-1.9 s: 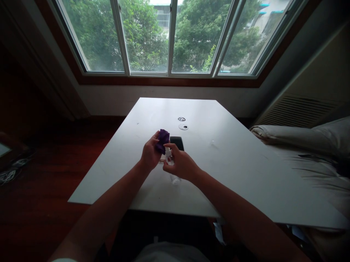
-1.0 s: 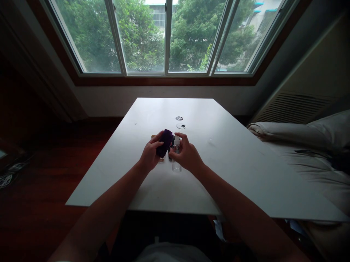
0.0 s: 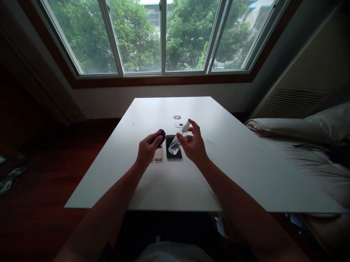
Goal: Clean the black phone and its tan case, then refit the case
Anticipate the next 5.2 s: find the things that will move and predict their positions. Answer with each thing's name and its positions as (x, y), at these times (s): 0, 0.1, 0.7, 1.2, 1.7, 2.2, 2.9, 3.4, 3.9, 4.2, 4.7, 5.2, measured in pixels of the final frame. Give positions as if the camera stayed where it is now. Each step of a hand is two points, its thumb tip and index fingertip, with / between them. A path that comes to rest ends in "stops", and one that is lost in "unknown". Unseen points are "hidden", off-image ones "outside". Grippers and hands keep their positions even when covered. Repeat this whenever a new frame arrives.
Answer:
purple cleaning cloth: (160, 137) (162, 137) (161, 144) (162, 144) hidden hidden (155, 134) (155, 136) (157, 141) (159, 141) (165, 144) (179, 139)
clear spray bottle: (179, 140) (177, 139) (170, 135) (171, 137) (173, 142) (171, 144) (211, 131) stops
small clear bottle cap: (208, 138) (208, 138) (204, 134) (201, 131) (185, 132) (184, 139) hidden hidden hidden hidden (219, 124) (219, 124)
left hand: (162, 138)/(161, 133) (167, 142)/(165, 135) (170, 146)/(167, 142) (170, 148)/(167, 141) (171, 151)/(168, 143) (169, 151)/(167, 144) (153, 136)/(155, 130) (153, 134)/(151, 128) (155, 136)/(154, 130) (158, 137)/(157, 130) (158, 137)/(164, 132) (155, 141)/(155, 137)
right hand: (178, 136)/(188, 121) (178, 135)/(188, 121) (204, 127)/(209, 124) (199, 129)/(201, 127) (189, 133)/(187, 127) (187, 139)/(185, 137) (215, 123)/(216, 118) (220, 123)/(220, 118) (218, 124)/(221, 117) (215, 123)/(224, 113) (162, 157)/(159, 138) (181, 140)/(180, 132)

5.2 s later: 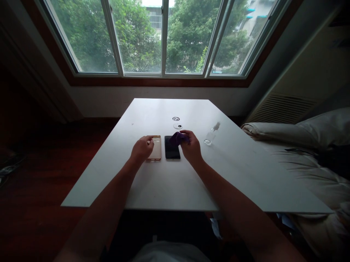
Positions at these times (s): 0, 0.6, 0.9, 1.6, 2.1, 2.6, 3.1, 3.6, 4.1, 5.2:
purple cleaning cloth: (178, 139) (184, 136) (186, 138) (178, 144) (174, 147) (172, 142) (170, 151) (169, 143) (167, 145) (185, 141)
tan phone case: (154, 148) (148, 146) (151, 142) (152, 146) (153, 147) (162, 147) (154, 143) (151, 142) (151, 143) (155, 143)
left hand: (155, 141)/(155, 137) (146, 140)/(143, 140) (148, 138)/(145, 132) (149, 142)/(146, 139) (151, 141)/(148, 140) (159, 141)/(158, 140) (152, 137)/(151, 136) (151, 136)/(149, 136) (151, 136)/(150, 136) (153, 137)/(153, 138)
right hand: (181, 140)/(180, 132) (185, 132)/(185, 131) (185, 132)/(186, 132) (175, 143)/(177, 139) (170, 147)/(170, 142) (172, 141)/(171, 138) (169, 151)/(169, 148) (168, 145)/(169, 138) (164, 152)/(165, 150) (186, 135)/(185, 135)

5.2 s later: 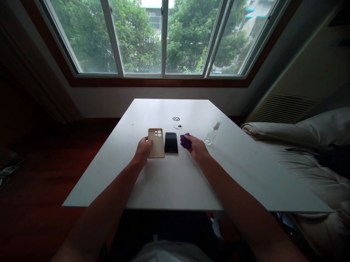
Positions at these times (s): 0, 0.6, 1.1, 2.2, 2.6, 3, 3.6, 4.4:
purple cleaning cloth: (185, 141) (182, 131) (169, 138) (163, 149) (171, 147) (174, 147) (171, 148) (170, 150)
tan phone case: (156, 143) (168, 152) (166, 147) (160, 139) (164, 142) (167, 143) (167, 146) (168, 150)
left hand: (154, 137)/(153, 138) (167, 146)/(166, 144) (165, 144)/(165, 139) (157, 136)/(155, 134) (154, 134)/(148, 128) (159, 136)/(159, 139) (165, 142)/(160, 136) (163, 141)/(159, 137)
right hand: (186, 135)/(185, 135) (180, 136)/(181, 133) (173, 141)/(176, 138) (167, 148)/(163, 144) (173, 143)/(169, 137) (177, 141)/(172, 134) (174, 142)/(170, 135) (171, 145)/(168, 136)

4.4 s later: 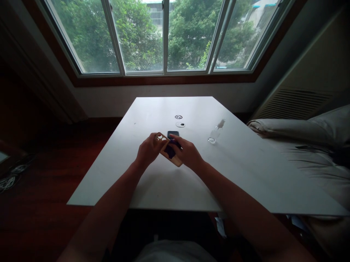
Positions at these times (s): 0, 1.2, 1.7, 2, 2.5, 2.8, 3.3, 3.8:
purple cleaning cloth: (171, 149) (175, 146) (179, 139) (180, 139) (176, 141) stops
tan phone case: (169, 149) (170, 147) (173, 139) (174, 138) (170, 139) (174, 138) (171, 138) (173, 136)
left hand: (164, 140)/(160, 136) (157, 133)/(156, 135) (165, 140)/(164, 142) (166, 147)/(167, 136) (169, 151)/(172, 146) (168, 144)/(165, 142) (165, 141)/(168, 137) (171, 153)/(162, 129)
right hand: (173, 144)/(169, 135) (176, 141)/(174, 132) (180, 136)/(183, 127) (182, 136)/(184, 126) (178, 140)/(179, 130) (181, 137)/(186, 127) (178, 139)/(183, 128) (180, 137)/(186, 127)

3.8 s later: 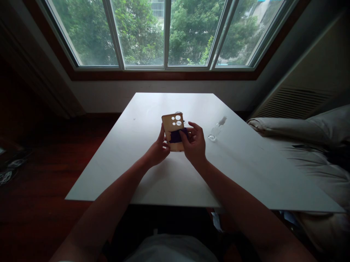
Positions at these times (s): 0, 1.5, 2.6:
left hand: (171, 149)/(163, 124) (172, 146)/(174, 139) (172, 146)/(171, 146)
right hand: (181, 134)/(188, 124) (183, 138)/(195, 127) (185, 136)/(197, 126)

